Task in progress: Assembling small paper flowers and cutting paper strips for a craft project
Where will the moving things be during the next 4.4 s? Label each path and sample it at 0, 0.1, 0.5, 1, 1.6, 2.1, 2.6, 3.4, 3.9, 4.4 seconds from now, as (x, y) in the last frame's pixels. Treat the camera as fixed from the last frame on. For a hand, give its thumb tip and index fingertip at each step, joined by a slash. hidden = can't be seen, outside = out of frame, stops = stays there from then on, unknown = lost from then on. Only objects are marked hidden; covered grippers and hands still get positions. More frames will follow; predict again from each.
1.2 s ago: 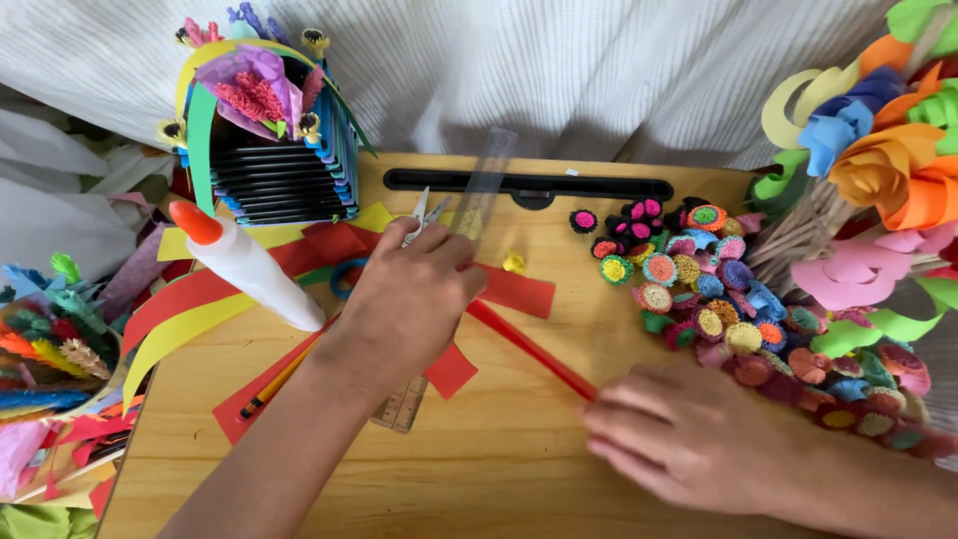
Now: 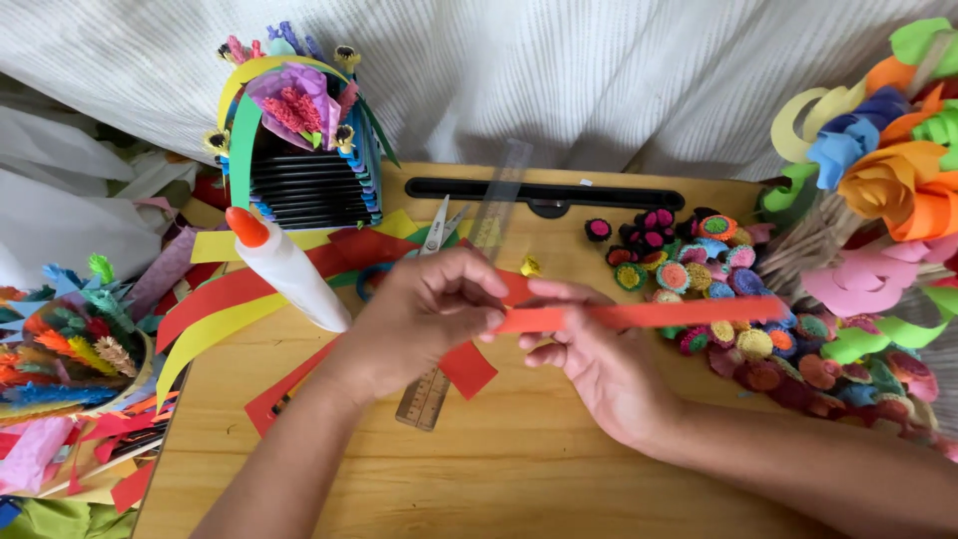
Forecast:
long narrow red paper strip: (641, 314) (655, 324) (680, 321) (693, 341) (730, 326) (757, 308) (766, 315) (778, 311) (778, 298) (775, 298)
blue-handled scissors: (427, 252) (427, 252) (427, 252) (422, 254) (487, 232) (513, 272) (531, 294) (554, 309) stops
left hand: (505, 321)/(503, 301) (517, 326)/(521, 310) (481, 295)/(489, 296) (404, 291)/(415, 298) (476, 286)/(471, 287) (545, 336)/(532, 275) (551, 360)/(547, 295) (542, 374)/(565, 289) (540, 378)/(562, 303) (550, 388)/(558, 346)
right hand: (573, 318)/(537, 287) (547, 331)/(529, 304) (543, 331)/(549, 317) (544, 325)/(536, 318) (563, 295)/(557, 276) (581, 267)/(576, 247) (602, 263)/(590, 242) (598, 275)/(595, 254) stops

